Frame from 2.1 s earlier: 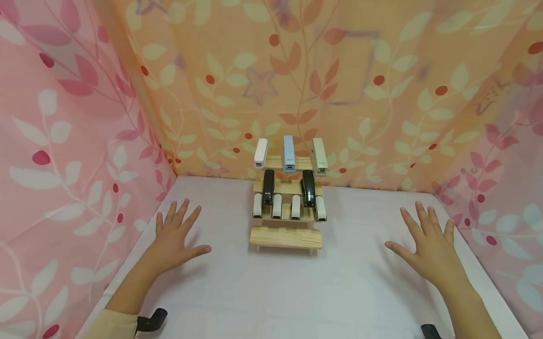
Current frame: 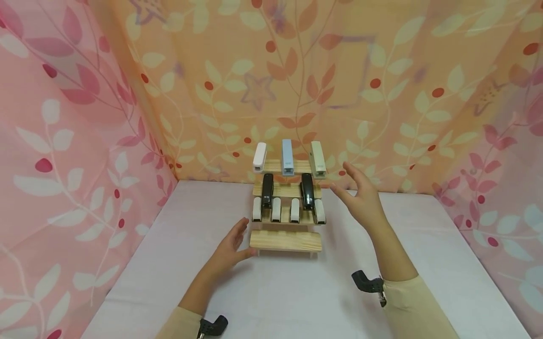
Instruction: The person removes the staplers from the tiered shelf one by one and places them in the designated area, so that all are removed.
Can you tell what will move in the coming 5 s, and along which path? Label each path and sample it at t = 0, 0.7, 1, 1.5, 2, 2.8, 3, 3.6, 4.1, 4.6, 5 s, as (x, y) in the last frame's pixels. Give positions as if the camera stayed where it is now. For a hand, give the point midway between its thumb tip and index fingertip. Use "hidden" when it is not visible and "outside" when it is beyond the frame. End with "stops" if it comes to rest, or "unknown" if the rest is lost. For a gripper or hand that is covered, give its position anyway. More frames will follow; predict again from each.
pale green stapler: (318, 158) (318, 158) (318, 158) (318, 157) (319, 158) (342, 168) (348, 175) (354, 192) (354, 197) (353, 205) (352, 211)
right hand: (337, 174) (319, 163) (315, 162) (317, 162) (324, 161) (349, 176) (356, 183) (362, 202) (361, 206) (358, 213) (357, 218)

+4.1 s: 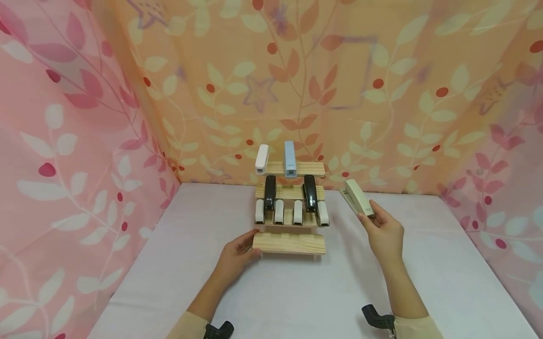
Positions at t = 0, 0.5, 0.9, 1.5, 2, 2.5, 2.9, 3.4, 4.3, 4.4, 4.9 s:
pale green stapler: (358, 199) (357, 206) (355, 213) (351, 217) (350, 218) (348, 221) (348, 222) (348, 230) stops
right hand: (365, 208) (362, 214) (361, 220) (358, 223) (352, 227) (348, 229) (355, 224) (351, 213) (308, 179) (302, 174) (291, 164)

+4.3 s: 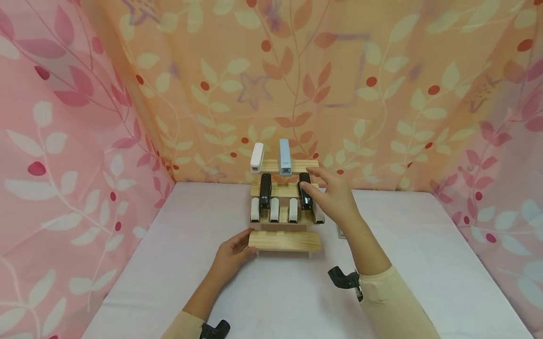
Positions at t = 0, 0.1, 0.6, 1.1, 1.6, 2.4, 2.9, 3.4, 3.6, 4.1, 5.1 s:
light blue stapler: (285, 157) (285, 157) (285, 157) (285, 155) (285, 155) (287, 156) (296, 155) (320, 162) (330, 170) (355, 190) (377, 202)
right hand: (303, 176) (297, 172) (286, 162) (280, 164) (280, 164) (290, 160) (301, 160) (329, 171) (341, 180) (365, 201) (386, 211)

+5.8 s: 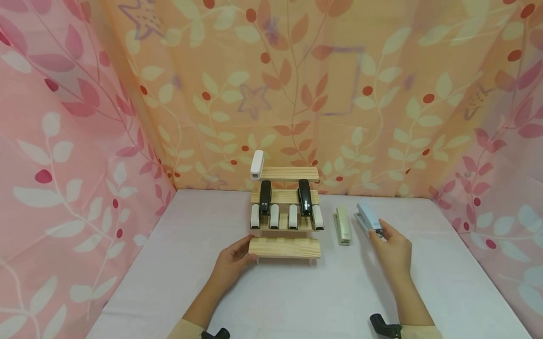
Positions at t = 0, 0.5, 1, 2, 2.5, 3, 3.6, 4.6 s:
light blue stapler: (369, 220) (364, 224) (361, 225) stops
right hand: (376, 226) (370, 229) (366, 235) (363, 239) (369, 226) (346, 205) (301, 175) (259, 166)

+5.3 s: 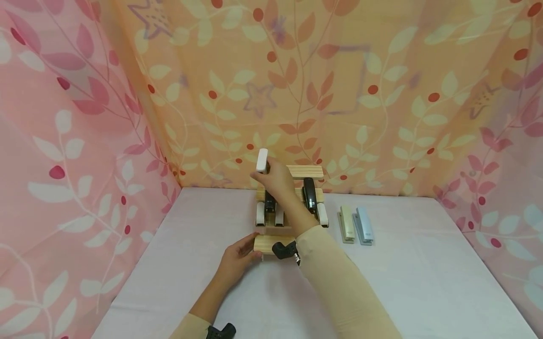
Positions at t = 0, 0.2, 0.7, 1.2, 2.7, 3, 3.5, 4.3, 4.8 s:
large white stapler: (262, 161) (262, 160) (263, 160) (265, 155) (351, 180) (366, 188) (379, 193) (386, 204) (387, 214)
right hand: (254, 166) (254, 167) (260, 164) (266, 157) (358, 190) (373, 198) (387, 201) (394, 210) (393, 218)

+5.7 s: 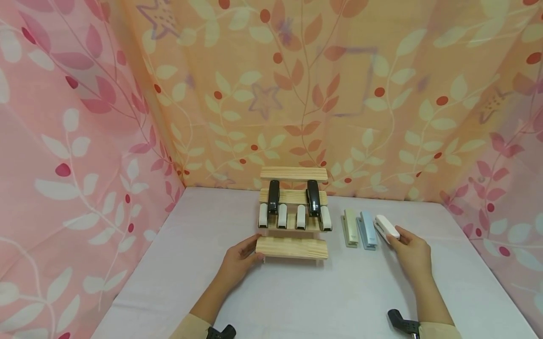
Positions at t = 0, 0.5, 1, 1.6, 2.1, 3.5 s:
right hand: (393, 232) (392, 237) (389, 241) (391, 240) (392, 222) (314, 201)

